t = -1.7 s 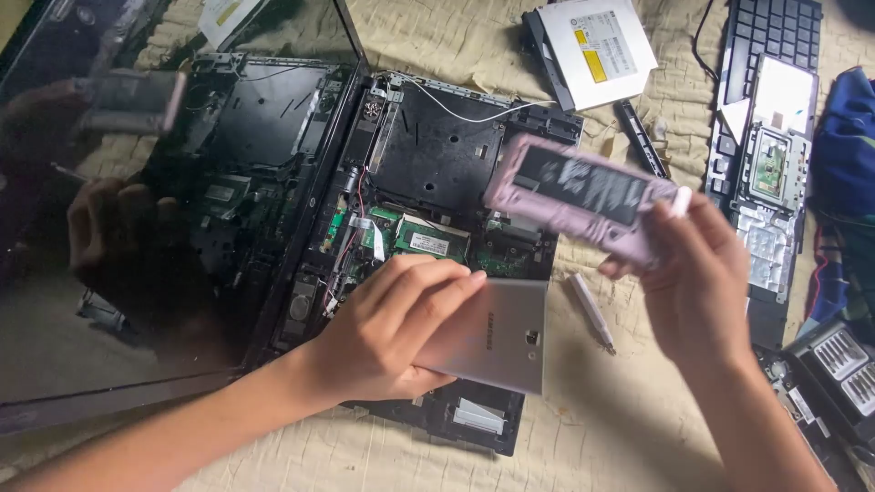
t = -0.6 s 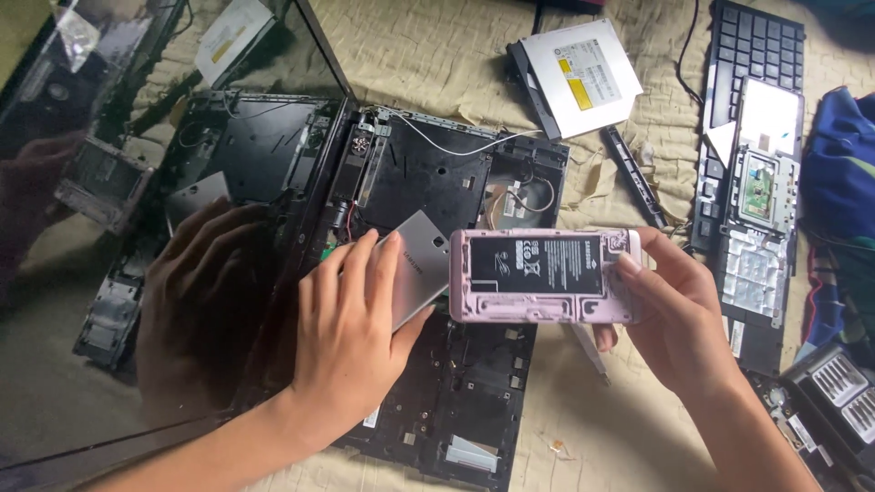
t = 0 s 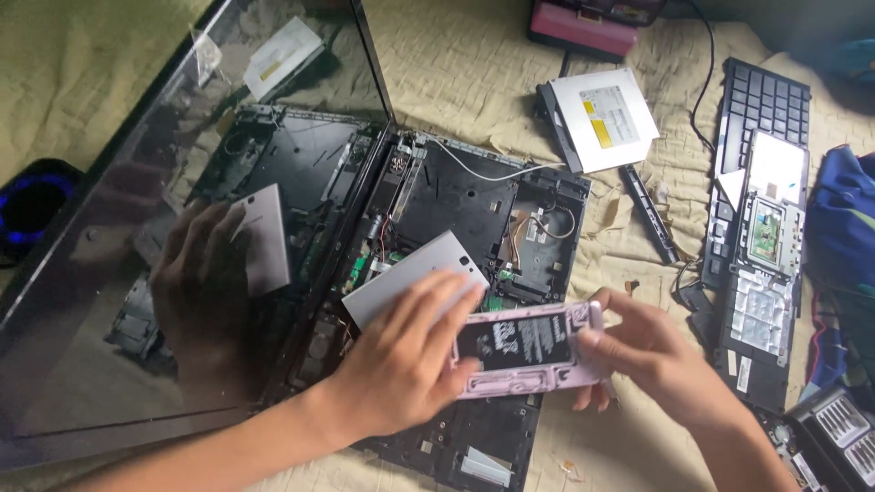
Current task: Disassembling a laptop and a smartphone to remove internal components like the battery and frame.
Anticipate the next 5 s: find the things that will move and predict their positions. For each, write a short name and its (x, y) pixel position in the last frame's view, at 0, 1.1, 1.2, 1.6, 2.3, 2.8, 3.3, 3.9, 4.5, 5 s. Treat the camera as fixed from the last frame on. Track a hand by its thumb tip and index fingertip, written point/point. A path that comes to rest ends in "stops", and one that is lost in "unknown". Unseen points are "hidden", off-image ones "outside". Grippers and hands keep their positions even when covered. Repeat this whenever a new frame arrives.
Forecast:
opened smartphone body with battery: (526, 350) (495, 382) (495, 383) (495, 379) (493, 380) (492, 384) (493, 384) (492, 384) (493, 380) (503, 378)
pink phone frame piece with camera opening: (588, 344) (556, 387) (553, 390) (548, 396) (544, 399) (544, 403) (546, 404) (544, 405) (563, 381) (651, 365)
pink L-shaped phone frame piece: (499, 381) (474, 409) (475, 409) (477, 403) (474, 394) stops
left hand: (480, 364)/(478, 290) (501, 432)/(502, 341) (502, 433)/(502, 340) (499, 427)/(502, 343) (497, 412)/(499, 339) (494, 407)/(498, 334) (493, 409)/(497, 335) (491, 408)/(495, 334) (489, 407)/(499, 336) (495, 413)/(500, 345)
right hand: (577, 340)/(574, 342) (520, 378)/(517, 341) (506, 390)/(507, 340) (527, 354)/(519, 342) (523, 354)/(515, 330) (520, 354)/(516, 339) (525, 355)/(519, 342) (530, 354)/(522, 343) (549, 350)/(538, 341) (640, 320)/(634, 309)

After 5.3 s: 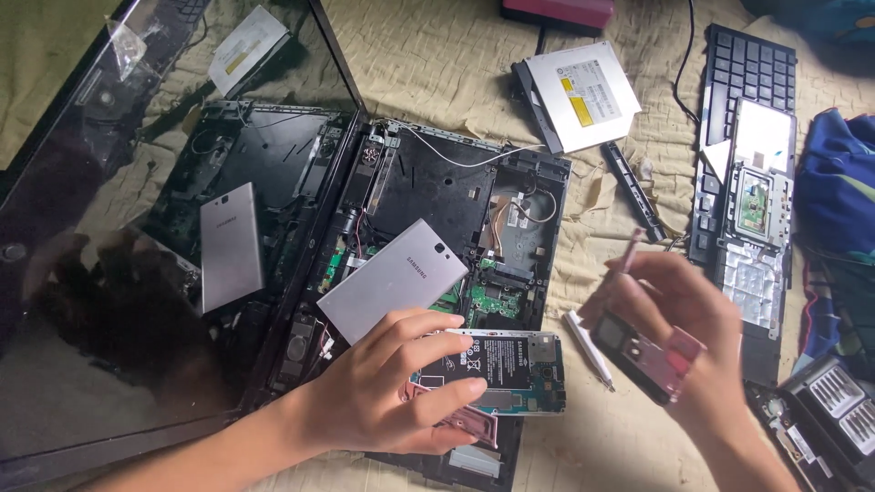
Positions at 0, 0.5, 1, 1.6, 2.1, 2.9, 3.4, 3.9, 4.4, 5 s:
pink phone frame piece with camera opening: (648, 347) (640, 294) (619, 272) (637, 272) (598, 298) (544, 345) (553, 318) (535, 343) (542, 348) (575, 355)
pink L-shaped phone frame piece: (458, 418) (438, 357) (422, 308) (438, 309) (441, 278) (444, 277) (469, 309) (479, 359) (465, 385) (482, 376)
left hand: (480, 437)/(474, 382) (425, 338)/(452, 331) (412, 322)/(421, 254) (434, 321)/(421, 274) (432, 319)/(415, 275) (438, 320)/(411, 308) (441, 361)/(435, 328) (456, 391)/(456, 364) (453, 402)/(462, 375) (444, 398)/(456, 375)
right hand: (617, 290)/(606, 280) (656, 245)/(661, 240) (622, 312)/(635, 309) (643, 279)/(662, 251) (615, 308)/(625, 297) (558, 355)/(560, 342) (569, 332)/(584, 309) (531, 357)/(551, 348) (557, 355)/(576, 336) (593, 366)/(587, 343)

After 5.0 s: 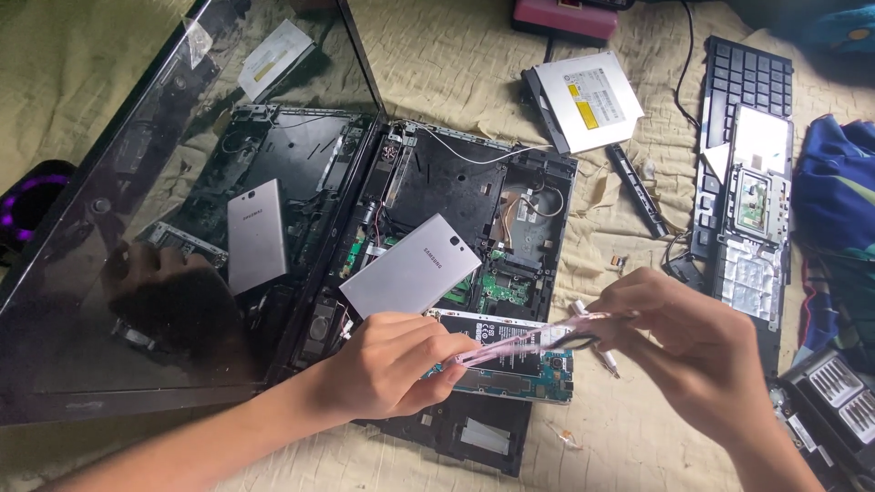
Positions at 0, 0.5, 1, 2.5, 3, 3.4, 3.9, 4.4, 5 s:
pink phone frame piece with camera opening: (581, 328) (595, 328) (571, 307) (556, 307) stops
pink L-shaped phone frame piece: (495, 347) (462, 270) (465, 287) (470, 282) (470, 281) (474, 289) (487, 273) (475, 296) (476, 323)
left hand: (460, 366)/(470, 347) (424, 301)/(435, 293) (423, 305)/(433, 293) (446, 314)/(452, 288) (432, 305)/(445, 274) (451, 318)/(453, 280) (464, 326)/(461, 285) (457, 313)/(460, 295) (442, 301)/(438, 299)
right hand: (598, 338)/(592, 316) (595, 298)/(585, 299) (570, 332)/(569, 269) (539, 328)/(556, 312) (538, 328)/(553, 313) (537, 328)/(549, 314) (540, 319)/(546, 303) (538, 319)/(539, 308) (536, 327)/(540, 307)

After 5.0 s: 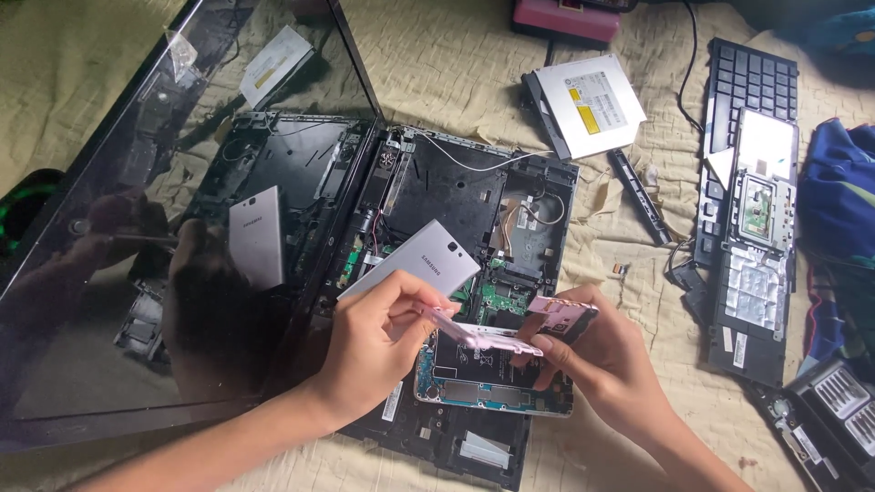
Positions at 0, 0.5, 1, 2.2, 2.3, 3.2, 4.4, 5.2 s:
pink L-shaped phone frame piece: (476, 338) (489, 361) (486, 340) (488, 326) (489, 326) (483, 345) (486, 326) (488, 357)
left hand: (440, 314)/(436, 312) (441, 323)/(434, 329) (440, 314)/(428, 322) (449, 321)/(433, 318) (451, 323)/(432, 319) (452, 327)/(426, 325) (454, 329)/(428, 323) (460, 339)/(433, 340)

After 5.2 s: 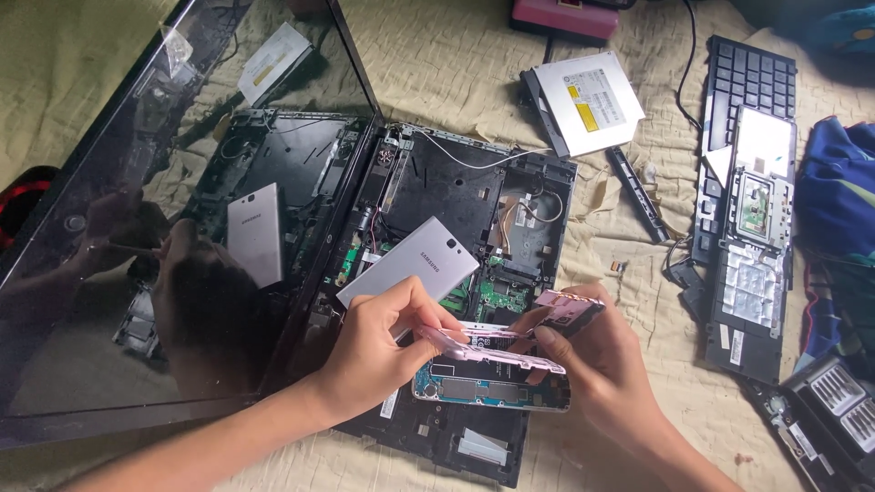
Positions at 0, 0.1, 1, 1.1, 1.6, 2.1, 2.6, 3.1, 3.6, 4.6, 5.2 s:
pink phone frame piece with camera opening: (563, 310) (563, 310) (563, 313) (563, 313) (563, 315) (565, 313) (565, 314) (564, 314) (562, 315) (554, 311) (545, 328)
pink L-shaped phone frame piece: (487, 354) (487, 354) (487, 329) (486, 329) (496, 341) (493, 332) (496, 306) (499, 303) (499, 304) (486, 314) (483, 373)
left hand: (459, 336)/(432, 338) (460, 338)/(436, 338) (461, 336)/(432, 327) (461, 335)/(429, 325) (461, 336)/(436, 330) (464, 340)/(437, 332) (462, 340)/(432, 321) (466, 345)/(439, 325) (471, 354)/(446, 331) (464, 339)/(442, 322) (467, 365)/(461, 351)
right hand: (542, 332)/(545, 311) (541, 332)/(547, 313) (539, 334)/(541, 319) (540, 336)/(542, 320) (539, 337)/(542, 321) (542, 332)/(541, 324) (541, 336)/(542, 324) (539, 337)/(543, 322) (539, 336)/(541, 324) (537, 336)/(535, 322) (541, 338)/(524, 330)

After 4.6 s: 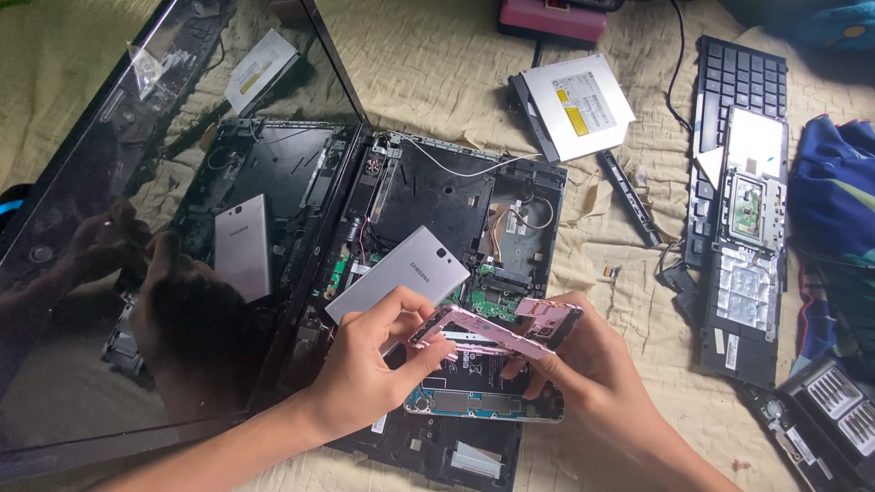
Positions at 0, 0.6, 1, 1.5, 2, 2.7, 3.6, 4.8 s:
pink phone frame piece with camera opening: (544, 321) (536, 339) (600, 338) (539, 389) (553, 311) (577, 297) (552, 323) (606, 327)
pink L-shaped phone frame piece: (476, 325) (474, 386) (478, 349) (468, 338) (458, 283) (467, 289) (455, 296) (462, 320)
left hand: (453, 352)/(430, 335) (458, 377)/(451, 364) (444, 341)/(451, 357) (431, 335)/(425, 375) (429, 327)/(460, 295) (422, 354)/(442, 278) (430, 331)/(434, 261) (418, 322)/(450, 285)
right hand: (527, 348)/(525, 332) (531, 349)/(515, 340) (595, 350)/(591, 327) (526, 395)/(510, 372) (572, 328)/(555, 301) (588, 337)/(579, 296) (560, 362)/(552, 333) (613, 349)/(660, 256)

